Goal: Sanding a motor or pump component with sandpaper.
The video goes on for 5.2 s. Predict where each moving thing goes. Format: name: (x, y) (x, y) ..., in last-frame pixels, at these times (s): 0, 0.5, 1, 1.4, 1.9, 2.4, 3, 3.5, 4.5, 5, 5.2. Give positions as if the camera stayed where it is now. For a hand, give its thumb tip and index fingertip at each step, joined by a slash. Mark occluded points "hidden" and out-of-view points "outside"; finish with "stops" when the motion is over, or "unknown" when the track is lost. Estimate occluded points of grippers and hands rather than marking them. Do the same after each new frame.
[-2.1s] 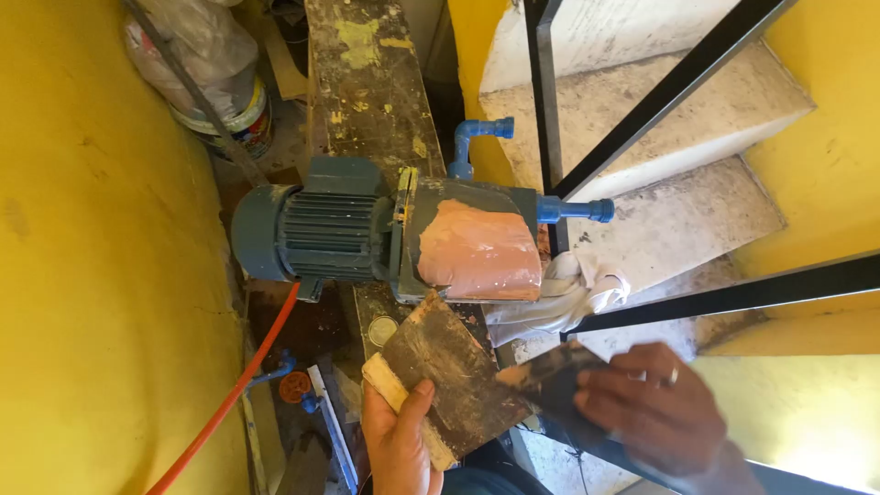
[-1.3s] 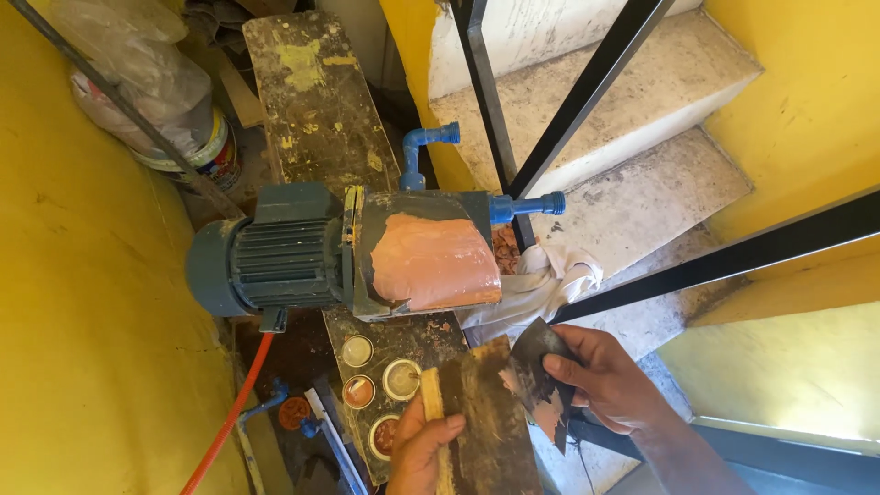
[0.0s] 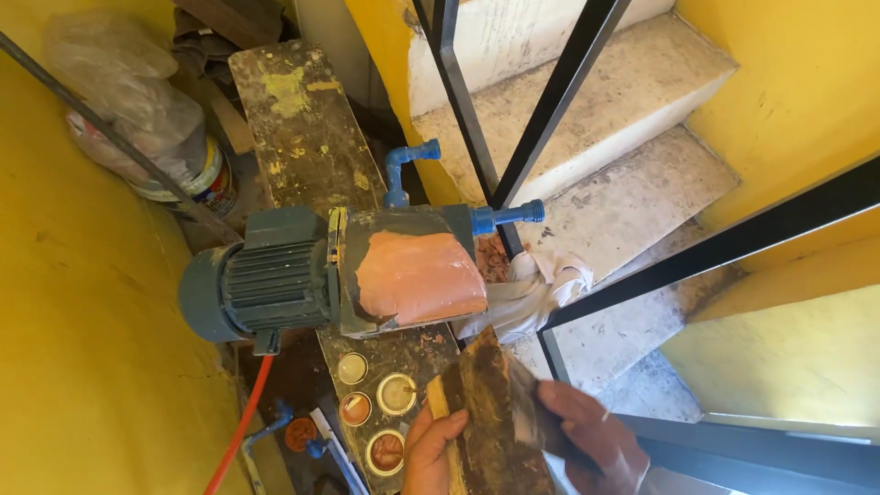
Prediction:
wide scraper with wooden handle: (488, 419) (449, 400) (464, 422) (450, 430) (444, 435) (446, 435) (447, 433) (443, 435) (437, 431) stops
flat dark metal putty blade: (543, 419) (544, 394) (525, 248) (502, 230) (499, 210) (501, 227) (519, 221) (478, 197) (488, 204) stops
left hand: (457, 418)/(463, 375) (434, 408)/(388, 358) (446, 430)/(411, 380) (429, 441)/(396, 395) (424, 447)/(392, 402) (426, 447)/(394, 400) (427, 445)/(396, 397) (421, 449)/(393, 406) (417, 447)/(388, 402) stops
right hand: (558, 427)/(567, 414) (567, 435)/(547, 413) (541, 243)/(539, 223) (508, 221)/(500, 200) (505, 198)/(497, 174) (508, 217)/(498, 195) (527, 211)/(520, 191) (477, 187)/(464, 159) (485, 194)/(466, 167) stops

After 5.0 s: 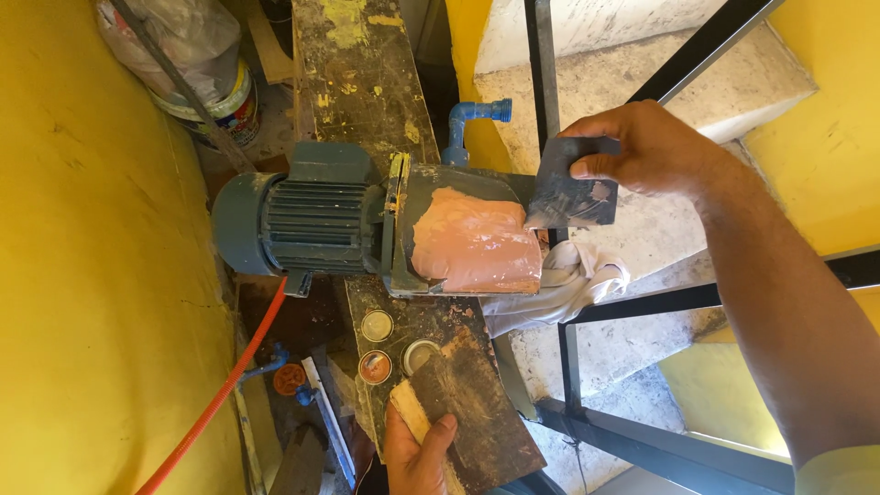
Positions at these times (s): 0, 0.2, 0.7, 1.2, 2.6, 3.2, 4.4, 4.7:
wide scraper with wooden handle: (467, 410) (464, 410) (461, 411) (459, 417) (486, 392) (448, 403) stops
flat dark metal putty blade: (572, 186) (577, 188) (556, 186) (534, 174) (580, 349) (593, 193) (583, 220) (582, 199)
left hand: (447, 420)/(418, 372) (444, 421)/(416, 373) (441, 425)/(415, 377) (436, 428)/(415, 380) (463, 386)/(453, 343) (421, 407)/(407, 372) (431, 409)/(420, 375) (425, 410)/(416, 376)
right hand: (573, 173)/(557, 143) (576, 180)/(557, 149) (551, 174)/(529, 143) (528, 164)/(501, 130) (598, 337)/(575, 306) (604, 182)/(596, 151) (596, 206)/(591, 178) (596, 183)/(592, 153)

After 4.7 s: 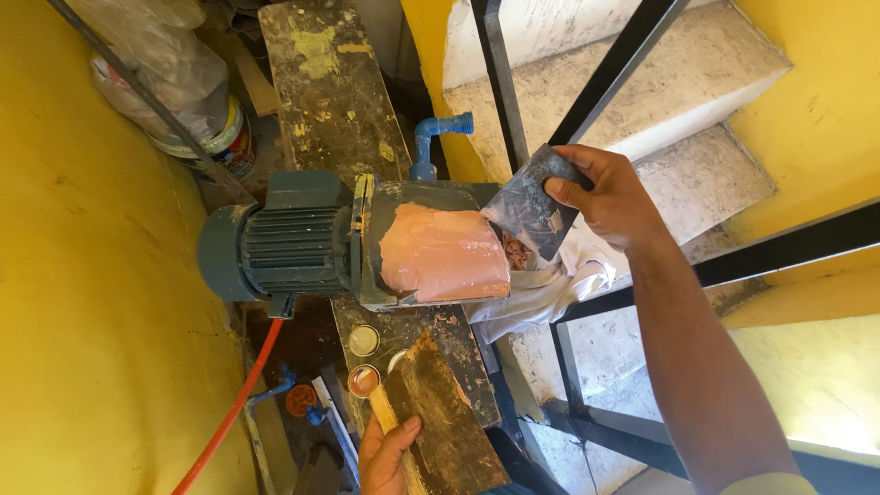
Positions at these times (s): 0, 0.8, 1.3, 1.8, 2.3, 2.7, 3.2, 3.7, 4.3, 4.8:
wide scraper with wooden handle: (437, 415) (438, 418) (451, 411) (428, 404) (414, 416) (414, 415) (427, 410) (487, 429) (441, 396) (440, 401)
flat dark metal putty blade: (536, 203) (486, 205) (553, 214) (530, 342) (477, 235) (478, 229) (523, 225) (519, 364) (530, 236) (531, 228)
left hand: (409, 422)/(401, 389) (410, 423)/(406, 386) (423, 415)/(418, 377) (405, 411)/(406, 361) (385, 424)/(383, 384) (386, 421)/(386, 384) (400, 416)/(399, 374) (457, 408)/(460, 369) (412, 404)/(401, 361) (412, 408)/(400, 372)
right hand: (546, 188)/(542, 158) (499, 183)/(508, 158) (569, 197)/(573, 171) (536, 326)/(526, 298) (489, 219)/(503, 197) (494, 213)/(510, 190) (540, 209)/(551, 188) (538, 337)/(525, 314) (548, 218)/(562, 196) (547, 211)/(560, 194)

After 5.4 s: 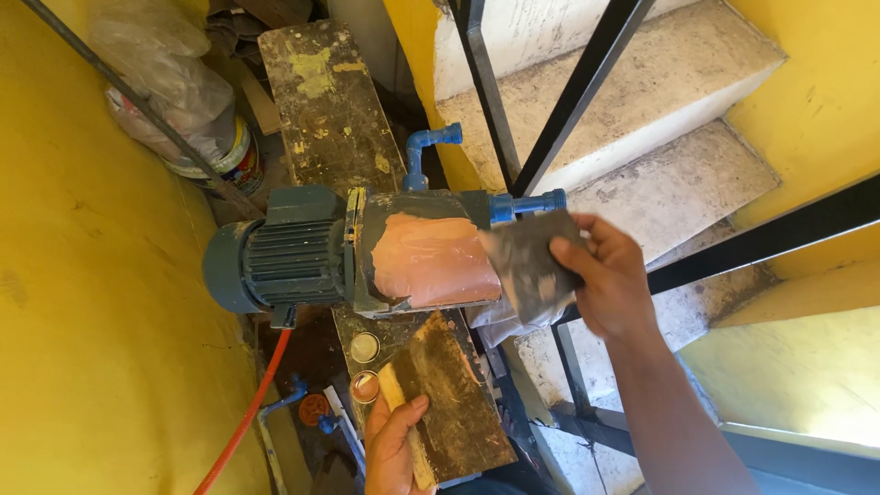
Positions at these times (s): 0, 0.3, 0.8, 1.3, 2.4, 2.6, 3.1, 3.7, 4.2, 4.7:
wide scraper with wooden handle: (445, 399) (463, 407) (426, 406) (424, 418) (481, 431) (465, 409) (468, 404) (444, 427) stops
flat dark metal putty blade: (533, 264) (521, 368) (543, 241) (511, 249) (521, 368) (554, 392) (555, 379) (525, 242) (511, 223) (526, 213)
left hand: (420, 403)/(414, 360) (441, 402)/(449, 358) (402, 410)/(396, 371) (403, 429)/(390, 389) (460, 414)/(471, 373) (436, 408)/(429, 352) (458, 406)/(426, 352) (425, 433)/(400, 384) stops
right hand: (554, 238)/(553, 219) (526, 344)/(512, 325) (557, 248)/(553, 222) (532, 281)/(521, 248) (532, 423)/(534, 400) (574, 425)/(568, 410) (577, 415)/(558, 407) (537, 223)/(526, 199) (516, 208)/(510, 180) (535, 195)/(528, 176)

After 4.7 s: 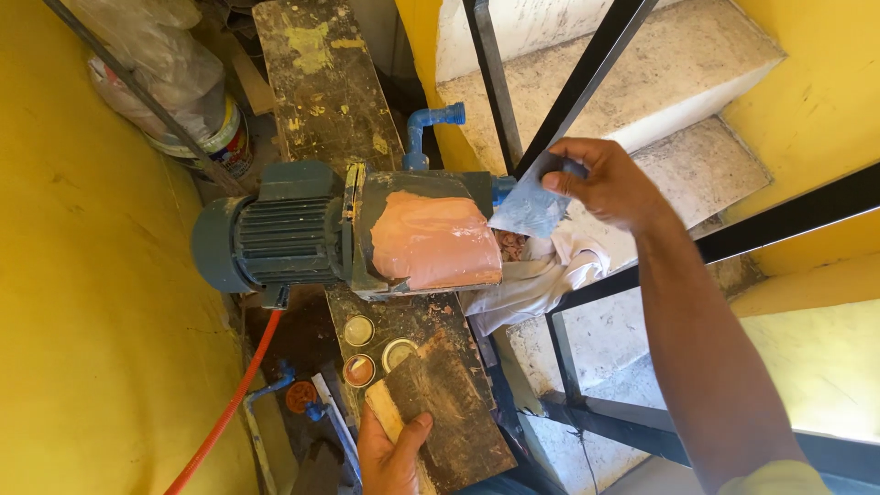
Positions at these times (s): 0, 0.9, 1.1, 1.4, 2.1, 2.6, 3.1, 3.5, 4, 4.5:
wide scraper with wooden handle: (441, 412) (427, 423) (425, 423) (424, 422) (428, 419) (434, 415) (464, 389) (441, 396) (432, 400) (430, 398)
flat dark metal putty blade: (535, 199) (506, 175) (504, 170) (507, 163) (509, 174) (512, 151) (558, 311) (532, 238) (514, 207) (511, 169)
left hand: (422, 420)/(397, 371) (408, 429)/(382, 385) (406, 428)/(381, 385) (405, 428)/(380, 386) (408, 427)/(382, 385) (412, 422)/(391, 379) (440, 384)/(431, 336) (414, 401)/(404, 359) (406, 406)/(394, 369) (403, 403)/(391, 369)
right hand: (545, 181)/(538, 161) (497, 166)/(491, 157) (493, 157)/(486, 150) (498, 144)/(491, 129) (498, 162)/(491, 151) (512, 132)/(506, 118) (554, 304)/(544, 297) (539, 228)/(536, 213) (519, 190)/(516, 173) (515, 154)/(513, 135)

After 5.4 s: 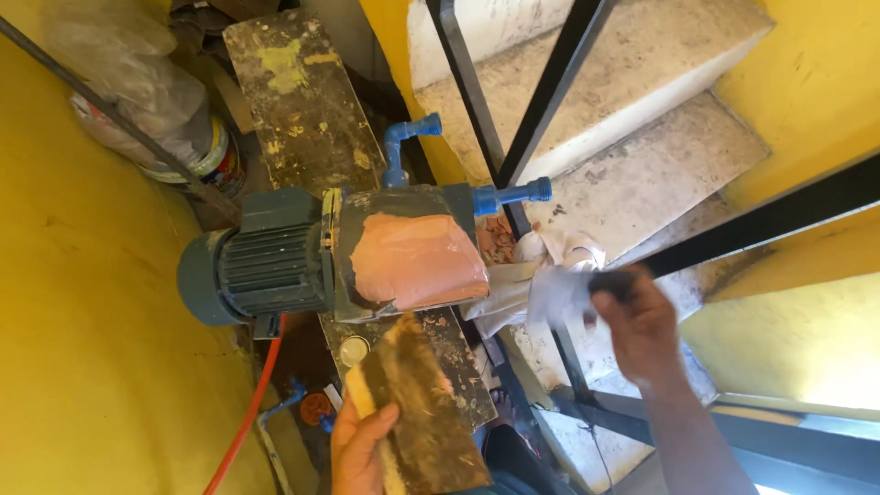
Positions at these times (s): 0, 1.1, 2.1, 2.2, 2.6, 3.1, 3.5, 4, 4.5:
wide scraper with wooden handle: (418, 410) (406, 452) (460, 438) (473, 451) (421, 433) (409, 449) (405, 449) (426, 447) (416, 409)
flat dark metal putty blade: (571, 294) (494, 225) (510, 367) (497, 415) (564, 300) (484, 236) (495, 243) (530, 280) (541, 387)
left hand: (389, 412)/(377, 361) (381, 463)/(363, 428) (435, 444)/(430, 395) (445, 437)/(441, 393) (397, 444)/(393, 396) (383, 462)/(370, 423) (382, 462)/(365, 428) (403, 455)/(391, 415) (404, 428)/(402, 384)
right hand: (581, 312)/(577, 298) (511, 252)/(492, 245) (547, 386)/(544, 373) (521, 442)/(529, 422) (569, 311)/(566, 288) (523, 245)/(504, 230) (524, 252)/(509, 237) (562, 295)/(548, 279) (573, 398)/(563, 385)

